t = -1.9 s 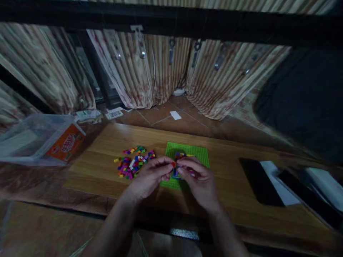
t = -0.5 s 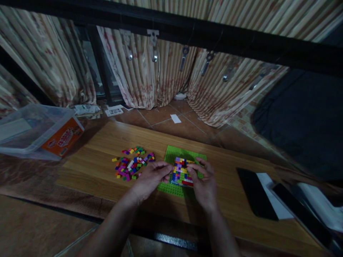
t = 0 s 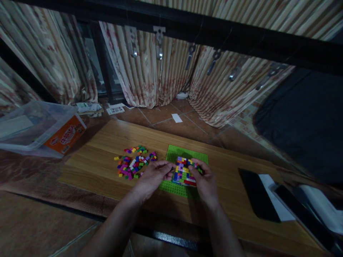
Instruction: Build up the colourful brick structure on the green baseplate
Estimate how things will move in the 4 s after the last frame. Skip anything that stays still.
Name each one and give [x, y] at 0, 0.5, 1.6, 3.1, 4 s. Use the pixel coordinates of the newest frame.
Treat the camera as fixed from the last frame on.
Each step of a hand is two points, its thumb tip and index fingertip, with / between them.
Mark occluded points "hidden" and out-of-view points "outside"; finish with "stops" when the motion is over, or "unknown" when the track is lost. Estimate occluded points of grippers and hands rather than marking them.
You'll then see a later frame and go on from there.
right hand: [190, 165]/[191, 160] [189, 165]/[190, 159] [200, 167]/[199, 165] [196, 166]/[197, 161] [195, 162]/[196, 156]

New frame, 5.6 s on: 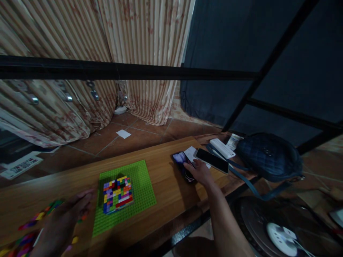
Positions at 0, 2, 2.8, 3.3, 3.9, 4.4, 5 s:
right hand: [185, 164]/[193, 161] [130, 188]/[136, 176] [125, 188]/[132, 178] [130, 180]/[129, 178] [131, 180]/[128, 181] [133, 180]/[129, 180] [132, 181]/[132, 175]

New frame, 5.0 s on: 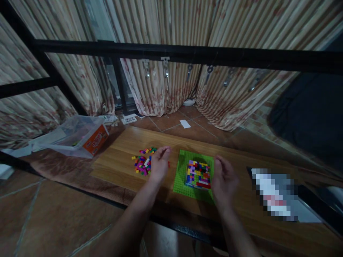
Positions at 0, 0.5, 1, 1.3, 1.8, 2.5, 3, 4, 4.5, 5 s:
small yellow brick: [162, 176] [161, 177] [164, 175] [200, 169] [208, 172] [209, 170] [209, 169] hidden hidden hidden
left hand: [172, 150]/[172, 150] [155, 150]/[154, 148] [160, 151]/[159, 150] [171, 155]/[170, 155] [183, 163]/[184, 162] [184, 165]/[185, 164] [183, 165]/[184, 164] [160, 157]/[164, 156] [167, 166]/[168, 165] [168, 165]/[169, 163]
right hand: [216, 163]/[213, 159] [164, 180]/[158, 176] [165, 176]/[160, 175] [200, 170]/[197, 168] [209, 173]/[207, 172] [210, 171]/[209, 169] [209, 168]/[211, 167] [214, 165]/[212, 168] [211, 166]/[210, 167] [214, 165]/[213, 165]

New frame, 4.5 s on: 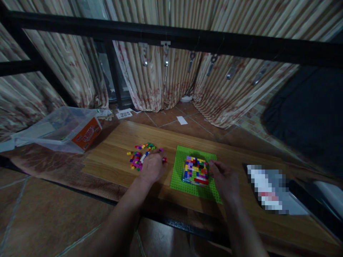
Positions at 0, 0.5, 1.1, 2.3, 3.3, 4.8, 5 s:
small red brick: hidden [167, 158] hidden [183, 159] [182, 160] [190, 166] [191, 167]
left hand: [164, 162]/[165, 161] [165, 161]/[166, 159] [183, 161]/[183, 161] [185, 162]/[183, 161] [186, 162]/[183, 162] [192, 169]/[190, 166] [193, 172]/[192, 169]
right hand: [209, 162]/[208, 162] [212, 161]/[210, 161] [192, 165]/[188, 158] [214, 163]/[212, 159] [206, 168]/[207, 165] [197, 167]/[196, 162] [192, 172]/[189, 171]

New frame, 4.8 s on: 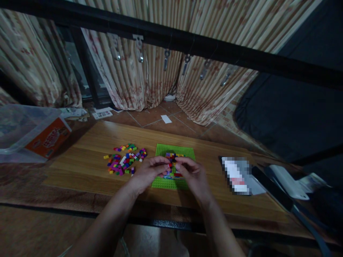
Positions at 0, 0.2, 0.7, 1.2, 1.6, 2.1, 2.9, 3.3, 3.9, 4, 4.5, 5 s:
small red brick: [170, 165] [171, 166] [177, 167] [195, 161] [192, 164] [187, 164] [184, 163] [185, 163] hidden hidden hidden hidden
small pink brick: hidden hidden hidden hidden hidden hidden hidden hidden hidden [166, 164] [172, 167] [180, 165]
left hand: [172, 167]/[171, 164] [173, 170]/[173, 167] [172, 168]/[172, 165] [165, 160]/[163, 158] [164, 160]/[163, 158] [165, 160]/[163, 158] [166, 161]/[165, 160] [168, 162]/[167, 161] [168, 162]/[166, 161] [170, 164]/[169, 163] [173, 168]/[171, 162] [170, 165]/[168, 161]
right hand: [177, 165]/[176, 160] [172, 170]/[169, 169] [178, 169]/[175, 165] [194, 159]/[193, 159] [193, 162]/[192, 162] [187, 163]/[186, 162] [184, 162]/[186, 159] [184, 162]/[186, 159] [193, 157]/[192, 160] [193, 157]/[191, 158] [171, 170]/[170, 168] [180, 166]/[178, 165]

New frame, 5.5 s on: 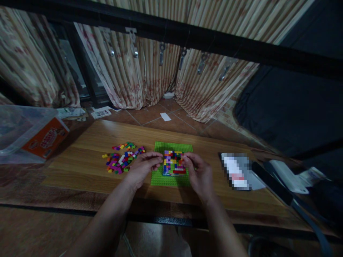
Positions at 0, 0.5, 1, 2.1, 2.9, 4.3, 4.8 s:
left hand: [165, 160]/[164, 157] [164, 159]/[163, 158] [163, 159]/[163, 158] [166, 161]/[165, 158] [169, 161]/[164, 157] [172, 165]/[171, 161] [170, 164]/[169, 160]
right hand: [185, 159]/[182, 156] [183, 160]/[182, 159] [182, 160]/[182, 160] [182, 159]/[183, 159] [178, 159]/[181, 151] [167, 167]/[166, 168] [173, 167]/[169, 166]

